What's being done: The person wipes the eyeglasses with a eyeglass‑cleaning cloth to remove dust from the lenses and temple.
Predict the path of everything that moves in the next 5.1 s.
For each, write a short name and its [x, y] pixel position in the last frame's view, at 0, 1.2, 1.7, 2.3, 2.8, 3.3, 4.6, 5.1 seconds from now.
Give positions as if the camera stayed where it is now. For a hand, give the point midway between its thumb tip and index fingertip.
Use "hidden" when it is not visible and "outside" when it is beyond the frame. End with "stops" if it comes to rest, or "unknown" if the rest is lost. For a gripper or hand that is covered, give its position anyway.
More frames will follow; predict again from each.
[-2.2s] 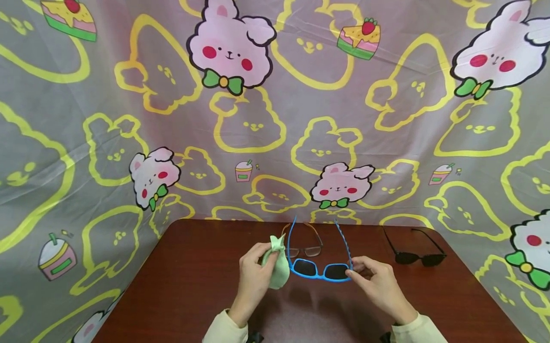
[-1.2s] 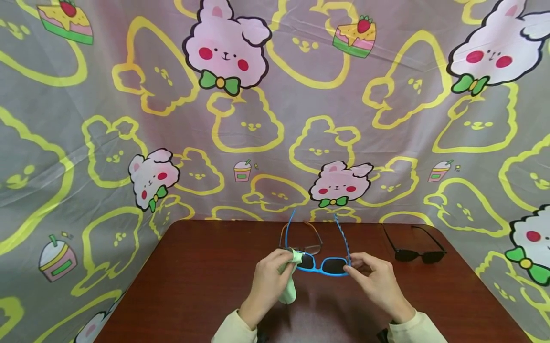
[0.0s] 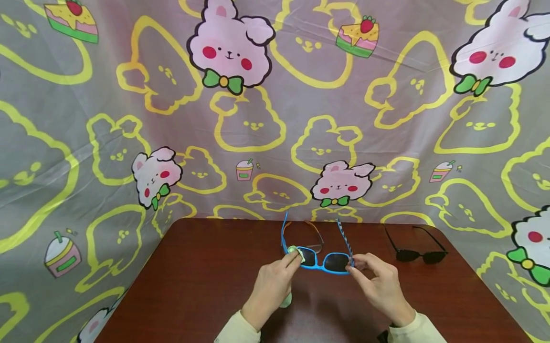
light green cleaning cloth: [294, 256] [295, 254] [285, 312] [285, 315] [284, 316] [285, 315] [289, 318] [296, 318]
left hand: [295, 265] [295, 267] [298, 267] [301, 270] [302, 274] [303, 276] [307, 278] [313, 278]

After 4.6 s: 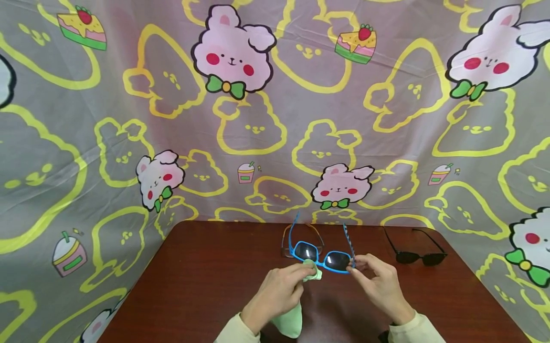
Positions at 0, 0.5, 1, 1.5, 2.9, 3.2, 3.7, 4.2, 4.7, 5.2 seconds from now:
light green cleaning cloth: [290, 317] [297, 318] [301, 318] [295, 322] [298, 326] [299, 324] [300, 326] [296, 327] [300, 321] [303, 325]
blue-framed sunglasses: [321, 255] [316, 256] [312, 257] [313, 258] [311, 261] stops
left hand: [308, 278] [314, 278] [317, 278] [318, 280] [319, 279] [321, 278] [322, 278] stops
right hand: [350, 268] [343, 269] stops

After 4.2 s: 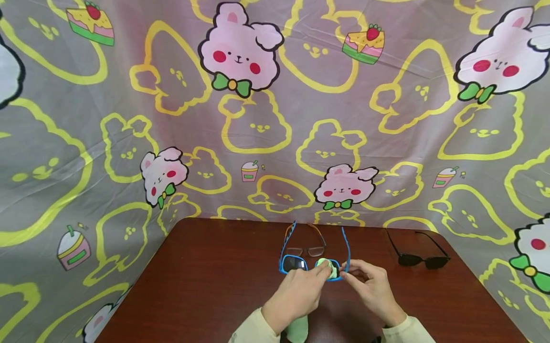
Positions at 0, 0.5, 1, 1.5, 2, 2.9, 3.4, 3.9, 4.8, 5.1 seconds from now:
light green cleaning cloth: [298, 327] [302, 321] [305, 325] [307, 317] [307, 318] [306, 317] [304, 323] [299, 323] [296, 320] [301, 315]
blue-framed sunglasses: [313, 263] [314, 262] [313, 263] [314, 260] [314, 262] [315, 264] [315, 264] [312, 266] [319, 285] [320, 288]

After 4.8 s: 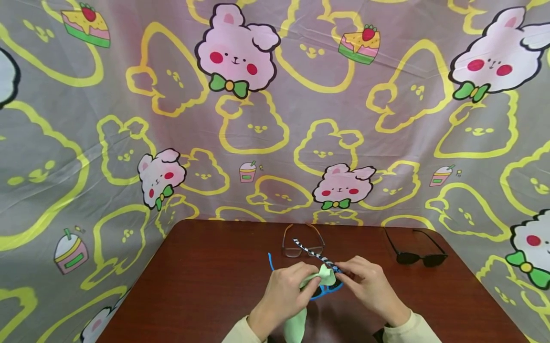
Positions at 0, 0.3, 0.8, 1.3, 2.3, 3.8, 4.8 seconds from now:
light green cleaning cloth: [296, 319] [301, 314] [305, 307] [298, 316] [299, 312] [287, 304] [280, 298]
blue-framed sunglasses: [318, 284] [319, 287] [320, 290] [318, 298] [320, 309] [324, 307] [328, 305]
left hand: [320, 278] [319, 271] [316, 263] [321, 271] [322, 272] [306, 268] [298, 265]

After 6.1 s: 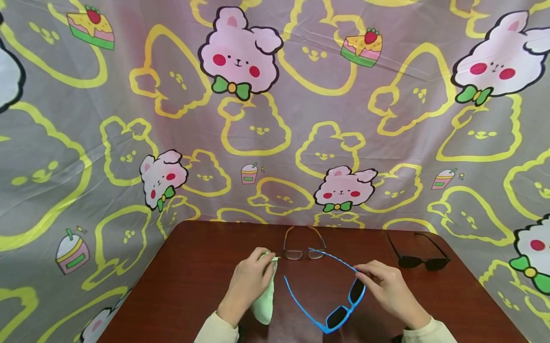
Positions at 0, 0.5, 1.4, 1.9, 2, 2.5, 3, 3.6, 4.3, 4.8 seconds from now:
light green cleaning cloth: [266, 297] [263, 288] [267, 279] [266, 283] [266, 283] [270, 280] [270, 279] [270, 277] [267, 279] [267, 280]
blue-framed sunglasses: [340, 298] [355, 281] [367, 260] [362, 257] [362, 258] [362, 256] [363, 253] stops
left hand: [275, 260] [265, 260] [260, 261] [260, 265] [261, 265] [263, 265] [265, 267] [264, 267] [262, 268] [260, 273]
right hand: [356, 274] [376, 261] [393, 253] [387, 254] [387, 255] [386, 260] [387, 255] [378, 247] [331, 247] [325, 249]

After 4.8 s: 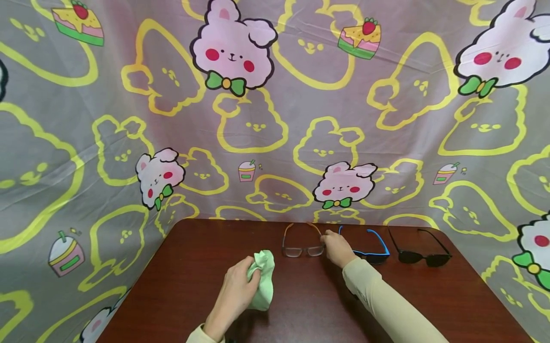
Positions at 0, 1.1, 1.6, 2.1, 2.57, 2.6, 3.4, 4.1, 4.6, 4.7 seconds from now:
light green cleaning cloth: [264, 280] [261, 281] [255, 281] [253, 285] [261, 285] [261, 285] [269, 282] [276, 283] [281, 284] [281, 283]
clear eyeglasses with orange temples: [304, 249] [300, 252] [296, 252] [301, 261] [304, 274] [304, 274] [300, 273] [300, 269] [305, 269] [305, 269]
left hand: [257, 272] [255, 270] [250, 264] [249, 258] [258, 258] [258, 258] [266, 262] [273, 261] [279, 264] [279, 265]
right hand: [324, 246] [319, 249] [319, 249] [323, 261] [328, 276] [328, 277] [326, 279] [326, 271] [331, 267] [332, 266]

